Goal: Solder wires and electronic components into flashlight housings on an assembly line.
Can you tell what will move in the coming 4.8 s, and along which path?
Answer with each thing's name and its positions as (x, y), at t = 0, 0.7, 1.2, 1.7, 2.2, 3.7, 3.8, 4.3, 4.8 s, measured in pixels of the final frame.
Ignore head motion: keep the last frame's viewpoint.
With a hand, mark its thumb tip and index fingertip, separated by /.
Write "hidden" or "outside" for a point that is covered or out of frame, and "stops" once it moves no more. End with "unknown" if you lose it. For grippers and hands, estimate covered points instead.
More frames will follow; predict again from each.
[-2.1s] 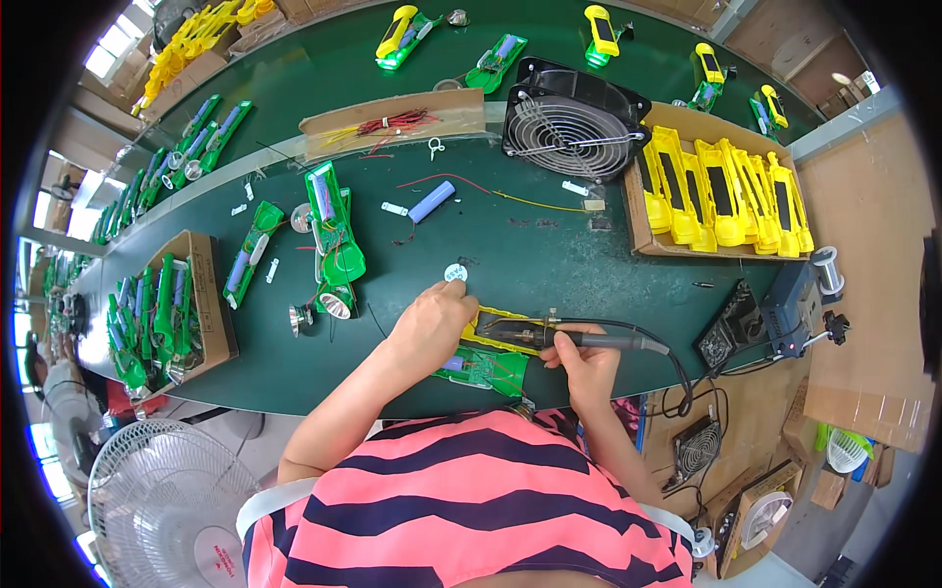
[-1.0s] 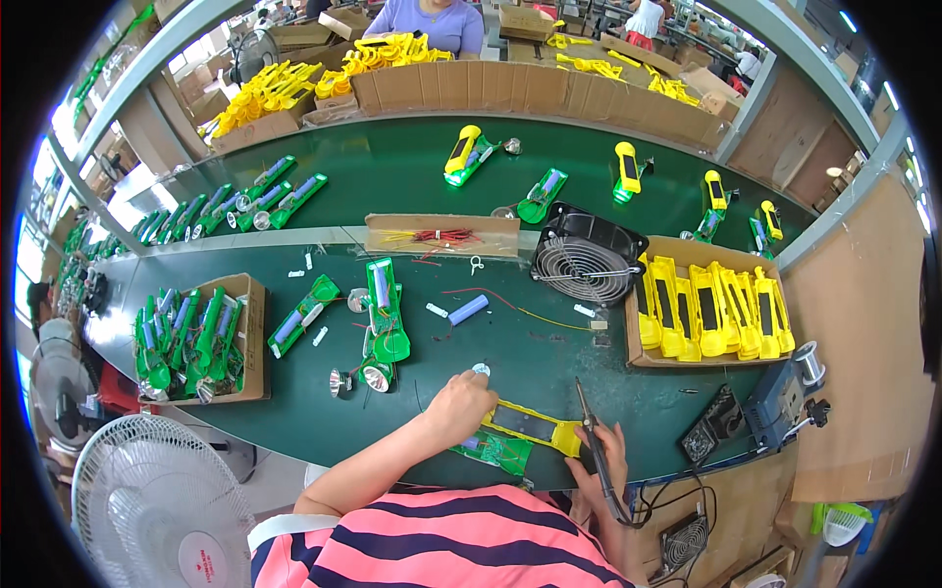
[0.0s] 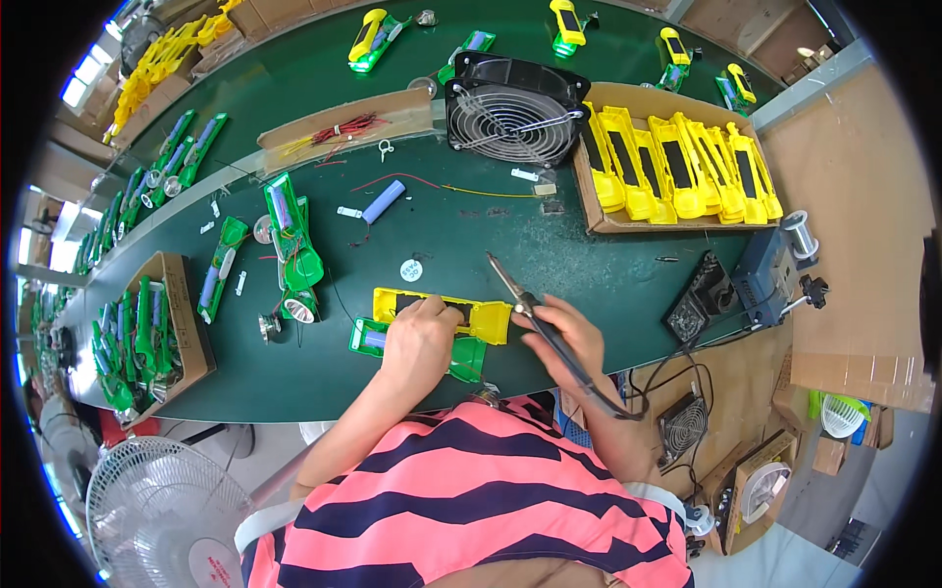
soldering iron: (539, 319) (562, 316) (561, 327) (506, 347) (495, 344) (560, 370) (560, 369) (574, 366) (573, 374)
yellow flashlight housing: (442, 313) (453, 286) stops
green flashlight housing with battery: (427, 350) (427, 350) (427, 350) (427, 350) (435, 352) (443, 332) stops
left hand: (447, 325)/(453, 321) (449, 327)/(454, 324) (448, 328)/(454, 324) (446, 324)/(451, 322) (452, 332)/(454, 324) (439, 347)/(436, 342) (439, 346)/(436, 342) (440, 344)/(437, 341) (432, 350)/(413, 352)
right hand: (520, 338)/(532, 309) (538, 318)/(541, 308) (537, 329)/(542, 318) (475, 386)/(508, 329) (471, 387)/(491, 322) (532, 367)/(540, 350) (532, 366)/(541, 351) (551, 362)/(560, 345) (551, 370)/(560, 352)

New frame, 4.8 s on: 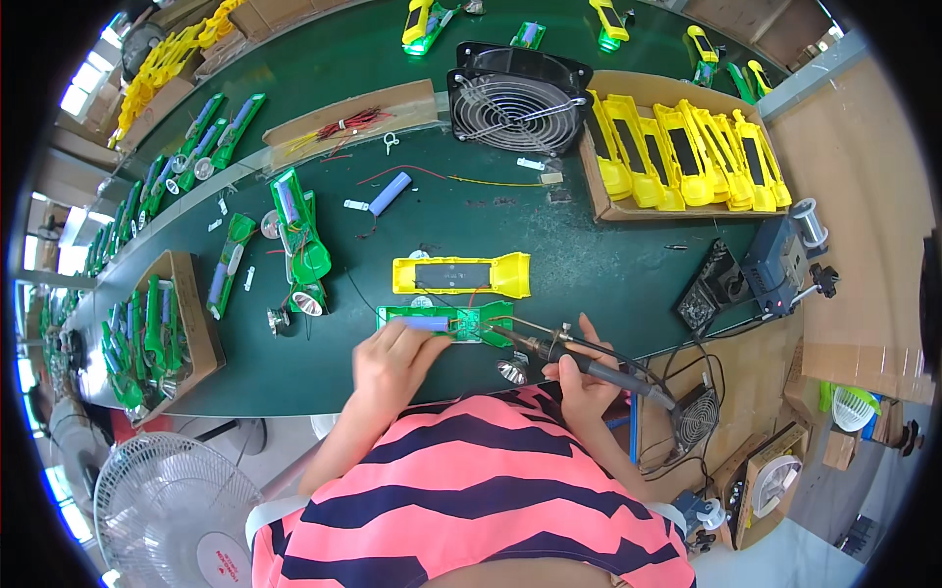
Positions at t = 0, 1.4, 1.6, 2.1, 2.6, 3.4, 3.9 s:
soldering iron: (581, 363) (575, 350) (573, 347) (570, 343) (599, 342) (677, 326) (766, 172)
yellow flashlight housing: (461, 275) (461, 275) (461, 275) (461, 275) (461, 275) (451, 302) (347, 13)
green flashlight housing with battery: (449, 323) (449, 323) (449, 323) (449, 323) (449, 323) (471, 331) (375, 29)
left hand: (439, 340)/(421, 342) (446, 351)/(456, 336) (447, 351)/(456, 338) (445, 345)/(456, 335) (449, 346)/(459, 334) (422, 345)/(402, 326) (364, 60)/(336, 46)
right hand: (560, 359)/(569, 341) (554, 347)/(561, 336) (548, 345)/(555, 335) (547, 343)/(551, 332) (577, 341)/(582, 324) (664, 322)/(678, 300) (745, 181)/(770, 151)

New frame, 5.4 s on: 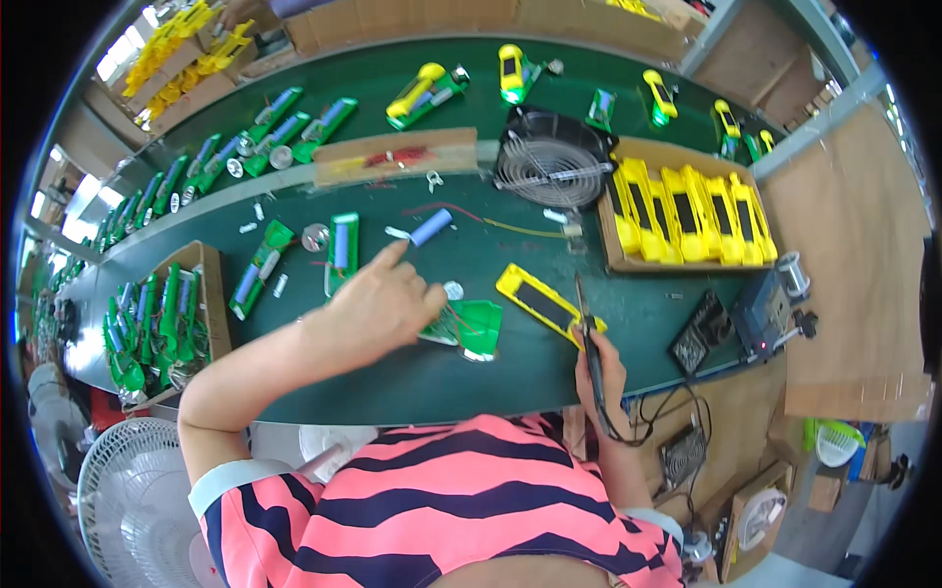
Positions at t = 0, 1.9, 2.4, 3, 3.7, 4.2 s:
soldering iron: (592, 353) (553, 336) (583, 351) (596, 372) (560, 346) (563, 351)
yellow flashlight housing: (546, 304) (491, 337) (511, 340) (518, 337) (492, 330) (471, 326)
green flashlight housing with battery: (453, 323) (469, 366) stops
left hand: (408, 321)/(417, 300) (444, 326)/(451, 325) (449, 330)/(453, 327) (465, 327)/(460, 324) (482, 352)/(487, 350) (475, 333)/(475, 332)
right hand: (584, 350)/(594, 331) (534, 334)/(533, 329) (573, 358)/(579, 341) (562, 365)/(585, 333) (548, 356)/(556, 323) (552, 352)/(557, 329)

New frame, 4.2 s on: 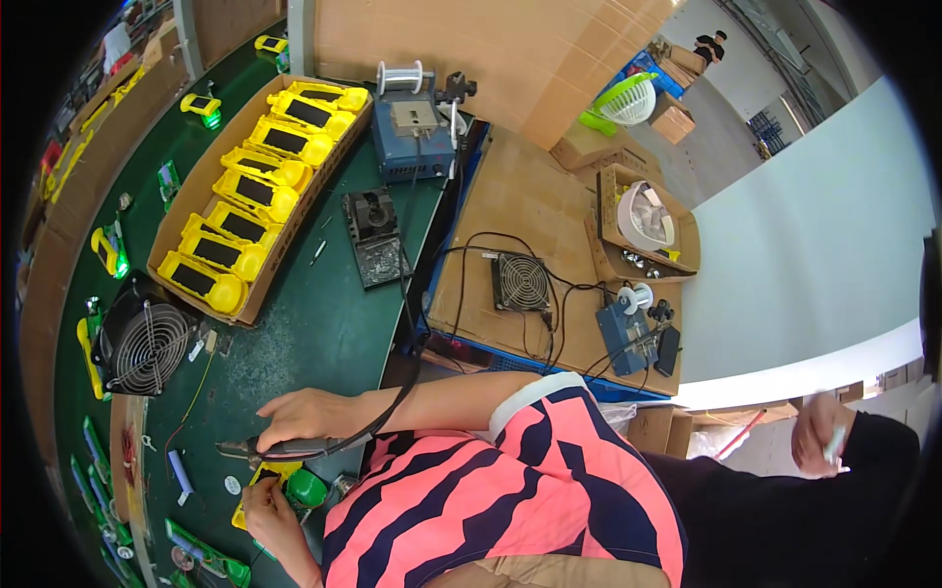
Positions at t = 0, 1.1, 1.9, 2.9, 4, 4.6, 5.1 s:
left hand: (273, 486)/(273, 484) (276, 487)/(275, 484) (277, 485)/(276, 483) (277, 486)/(277, 483) (249, 536)/(193, 525) (262, 470)/(219, 447) (282, 466)/(249, 453)
right hand: (285, 460)/(262, 448) (274, 466)/(261, 453) (282, 470)/(269, 455) (291, 461)/(274, 449) (276, 392)/(264, 371) (258, 408)/(239, 375) (249, 420)/(227, 396)

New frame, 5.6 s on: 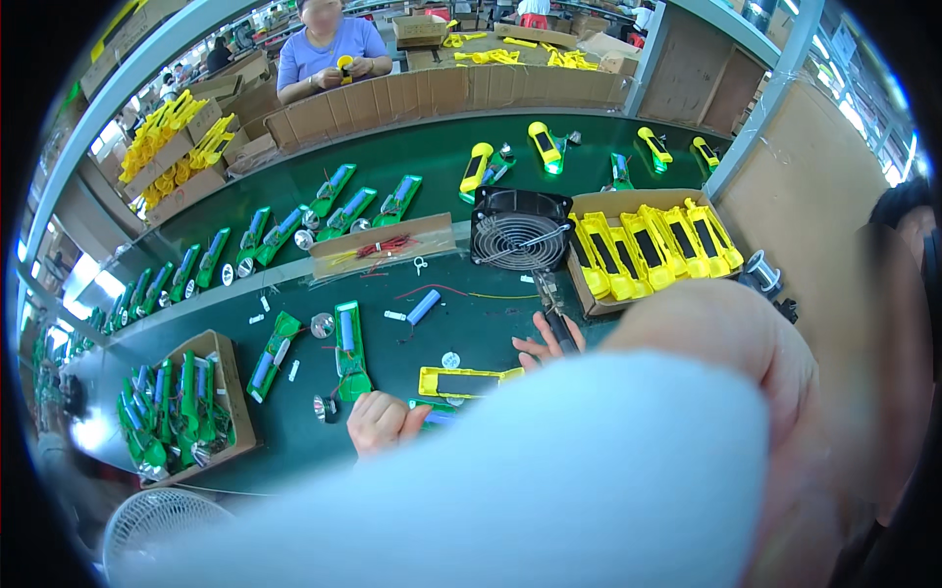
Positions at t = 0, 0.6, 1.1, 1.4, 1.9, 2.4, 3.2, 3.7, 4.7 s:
soldering iron: (558, 323) (563, 332) (568, 340) (569, 343) (573, 351) (569, 342) (553, 327) (561, 335) (576, 350)
left hand: (423, 408)/(408, 406) (335, 418)/(330, 409) (280, 524)/(297, 492) (277, 511)/(299, 489) (310, 490)/(322, 481) (317, 468)/(321, 469) unknown
right hand: (526, 355)/(553, 318) (521, 355)/(533, 324) (524, 358)/(559, 319) (525, 359)/(559, 319) (535, 365)/(564, 329) (532, 366)/(560, 329) (533, 363)/(562, 329) (542, 359)/(573, 327) (547, 370)/(571, 336)

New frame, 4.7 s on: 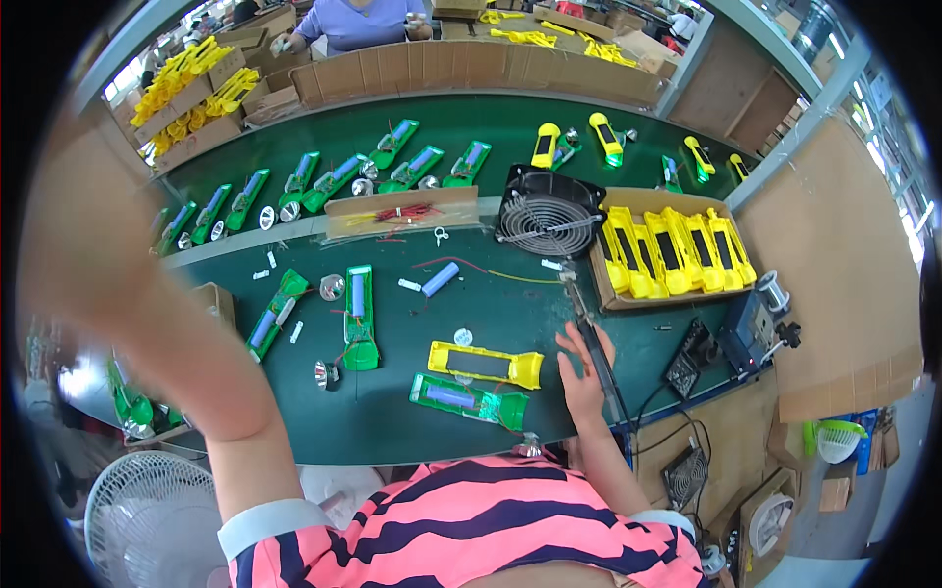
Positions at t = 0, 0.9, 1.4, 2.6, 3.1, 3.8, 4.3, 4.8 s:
soldering iron: (592, 341) (582, 368) (592, 365) (558, 375) (591, 375) (576, 364) (585, 372) (532, 386)
bunch of green flashlight housings: (353, 168) (335, 168) (317, 140) hidden hidden hidden hidden hidden
right hand: (560, 358)/(589, 326) (558, 376)/(580, 350) (567, 374)/(589, 344) (536, 392)/(552, 351) (571, 379)/(579, 361) (553, 370)/(554, 361) (564, 376)/(566, 365) (503, 428)/(530, 367)

